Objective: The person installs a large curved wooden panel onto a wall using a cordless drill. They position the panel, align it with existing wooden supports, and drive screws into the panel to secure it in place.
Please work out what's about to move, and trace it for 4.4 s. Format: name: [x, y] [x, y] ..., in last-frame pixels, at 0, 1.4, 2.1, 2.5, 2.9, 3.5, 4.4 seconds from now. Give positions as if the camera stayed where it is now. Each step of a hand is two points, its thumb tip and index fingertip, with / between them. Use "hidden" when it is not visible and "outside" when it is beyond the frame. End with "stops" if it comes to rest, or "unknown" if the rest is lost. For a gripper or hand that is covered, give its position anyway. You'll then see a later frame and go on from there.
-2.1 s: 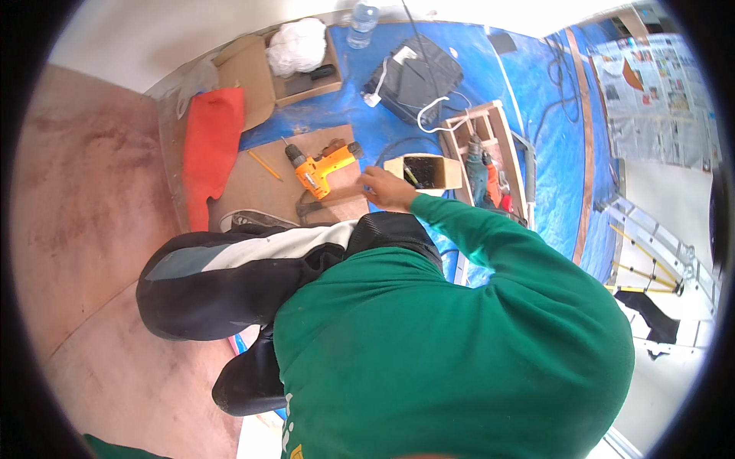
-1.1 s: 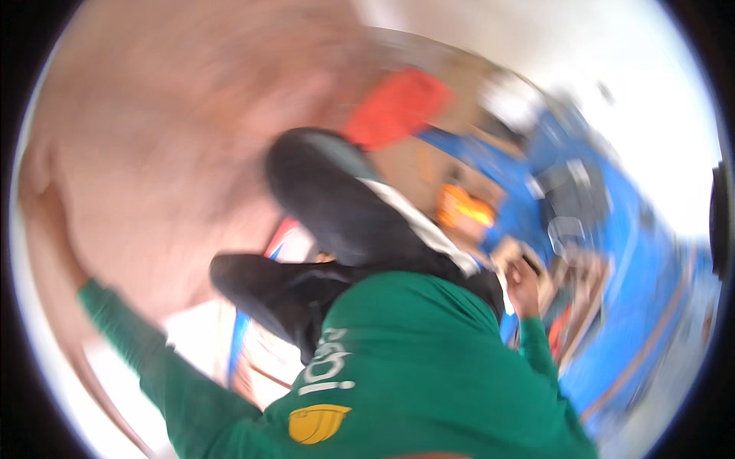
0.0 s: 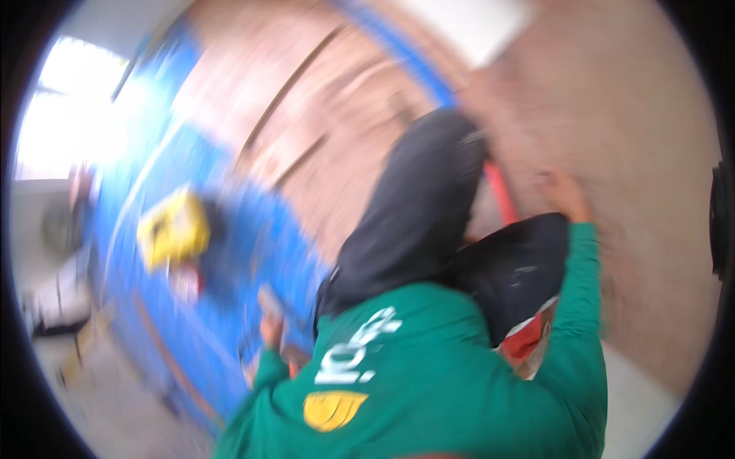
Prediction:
small wooden hand plane: [269, 302] [569, 304] hidden hidden hidden hidden hidden
left hand: [284, 316]/[276, 312] [510, 138]/[516, 143] unknown
right hand: [542, 182]/[543, 171] [568, 303]/[553, 305] unknown

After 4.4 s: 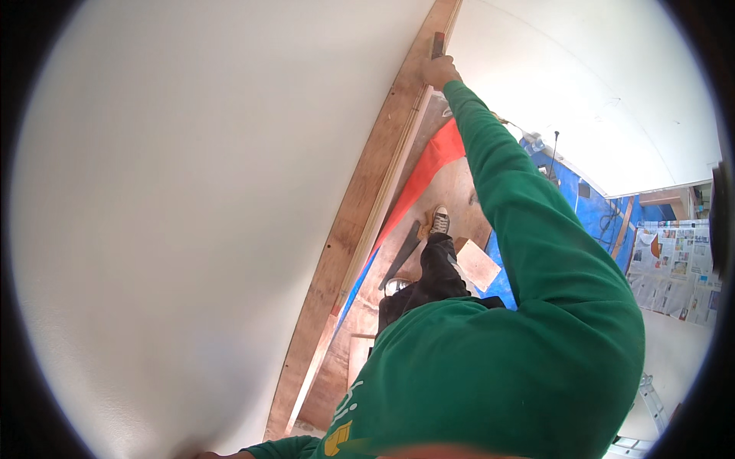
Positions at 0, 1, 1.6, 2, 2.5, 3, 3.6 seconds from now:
small wooden hand plane: [436, 47] [436, 52] [419, 79] [352, 285] [500, 206] [550, 211] [530, 178]
left hand: outside outside outside outside [388, 201]/[370, 170] [435, 88]/[421, 61] [364, 276]/[335, 264]
right hand: [418, 61]/[441, 68] [418, 72]/[436, 73] [400, 103]/[421, 95] [371, 297]/[383, 277] [499, 216]/[491, 224] [549, 214]/[544, 223] [526, 181]/[529, 189]

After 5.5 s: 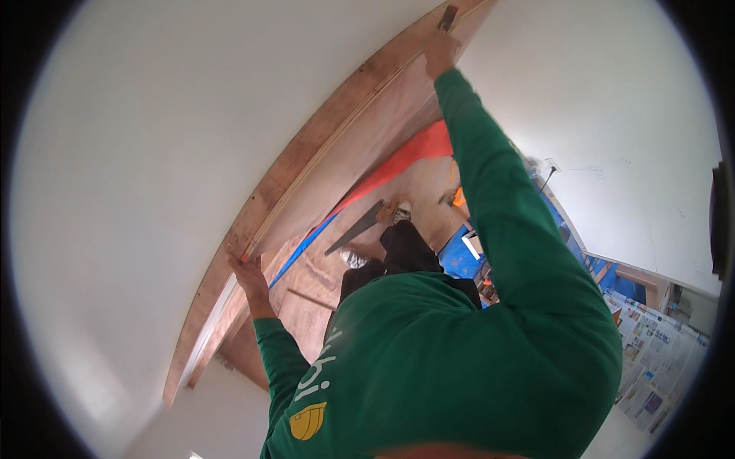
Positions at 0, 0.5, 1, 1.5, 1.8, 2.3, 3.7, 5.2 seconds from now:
small wooden hand plane: [447, 21] hidden hidden hidden hidden hidden hidden [419, 18]
large plywood panel: [327, 184] [327, 184] [327, 184] [327, 184] [327, 184] [285, 187] [320, 169] [318, 187]
left hand: [225, 256]/[232, 241] [227, 261]/[236, 251] [240, 274]/[230, 254] [252, 266]/[243, 250] [248, 256]/[238, 245] stops
right hand: [429, 53]/[434, 46] [428, 30]/[438, 26] [395, 170]/[402, 163] [290, 278]/[299, 268] [289, 285]/[293, 277] [292, 230]/[279, 220] [280, 217]/[272, 214] [447, 347]/[441, 349]

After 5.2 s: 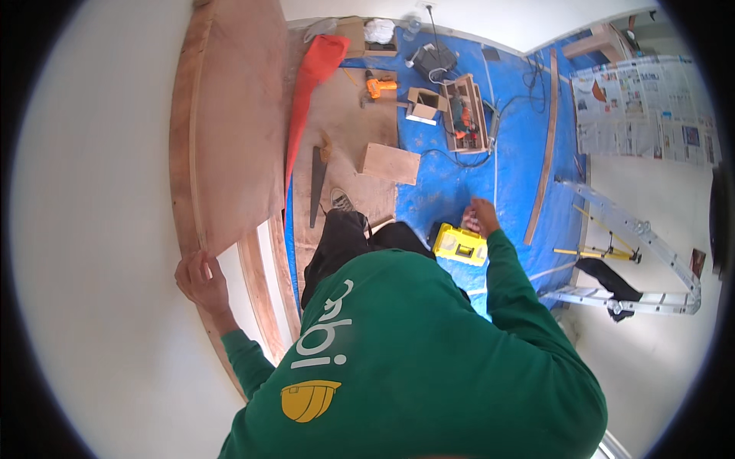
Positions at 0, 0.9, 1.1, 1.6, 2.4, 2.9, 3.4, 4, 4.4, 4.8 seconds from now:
large plywood panel: [241, 166] [225, 166] stops
left hand: [211, 253]/[202, 251] [353, 146]/[352, 136] [426, 177]/[418, 169] [488, 171]/[487, 172] [492, 159]/[492, 159] [488, 160]/[488, 159] [487, 154]/[486, 152] [473, 155]/[474, 159] [296, 263]/[294, 260] [263, 267]/[261, 260]
right hand: [469, 200]/[466, 207] [488, 166]/[487, 172] [490, 156]/[489, 162] [440, 116]/[439, 117] [428, 106]/[427, 105] [425, 103]/[425, 101] [424, 97]/[424, 96] [431, 133]/[432, 136] [515, 141]/[516, 141] [560, 161]/[562, 162]

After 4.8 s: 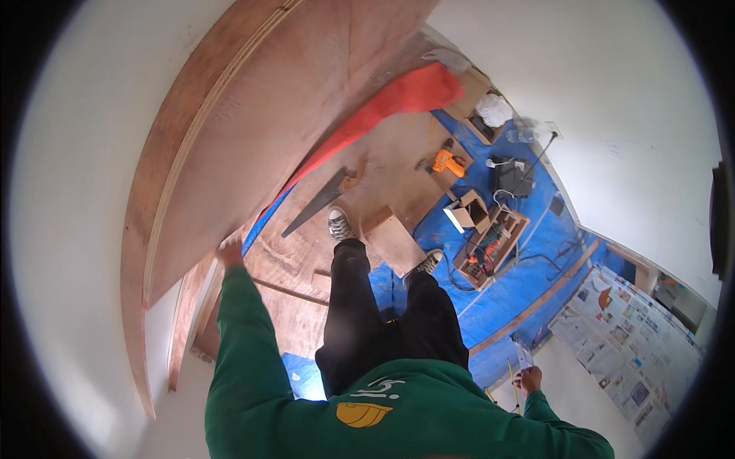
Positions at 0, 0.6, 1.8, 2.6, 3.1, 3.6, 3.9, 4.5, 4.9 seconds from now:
orange cordless drill: [444, 161] [444, 161] [444, 161] [444, 161] [444, 161] [442, 159] [441, 156] [442, 153] [462, 145]
small dark screw: hidden hidden hidden [372, 200] hidden hidden hidden [342, 159] hidden
left hand: [212, 249]/[214, 240] [283, 229]/[290, 220] [347, 237]/[341, 240] [369, 204]/[369, 201] [337, 159]/[334, 157] [340, 175]/[338, 172] [354, 174]/[350, 170] [345, 161]/[343, 158] [310, 149]/[314, 144]
right hand: [523, 368]/[524, 368] [455, 239]/[456, 238] [432, 241]/[431, 245] [407, 164]/[412, 160] [373, 127]/[370, 120] [449, 170]/[455, 158] [448, 163]/[451, 152] [449, 159]/[454, 148] [454, 147]/[453, 142]

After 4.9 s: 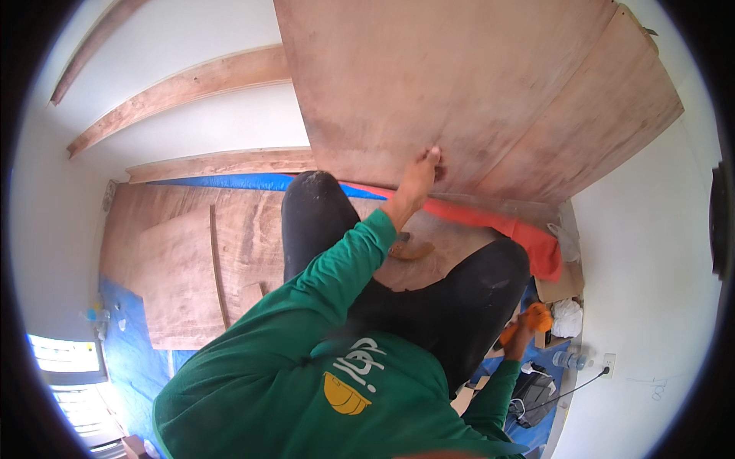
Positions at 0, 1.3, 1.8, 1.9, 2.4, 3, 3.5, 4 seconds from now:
orange cordless drill: [533, 319] [537, 181] [576, 212] [579, 213] [570, 202] [582, 222] [567, 196] [575, 198]
small dark screw: hidden [402, 173] [433, 192] [435, 193] [421, 199] hidden hidden hidden
long red cloth: [500, 225] [500, 225] [500, 225] [500, 225] [500, 225] [462, 215] [440, 216] [438, 222]
left hand: [437, 150]/[441, 154] [407, 179]/[407, 181] [436, 197]/[436, 199] [437, 199]/[437, 201] [424, 206]/[423, 208] [381, 202]/[380, 200] [378, 217]/[374, 215] [382, 225]/[376, 224]
right hand: [523, 315]/[524, 312] [551, 166]/[534, 157] [567, 195]/[570, 193] [569, 196]/[573, 193] [555, 188]/[566, 183] [562, 189]/[573, 182] [545, 165]/[550, 162] [553, 172]/[554, 172]

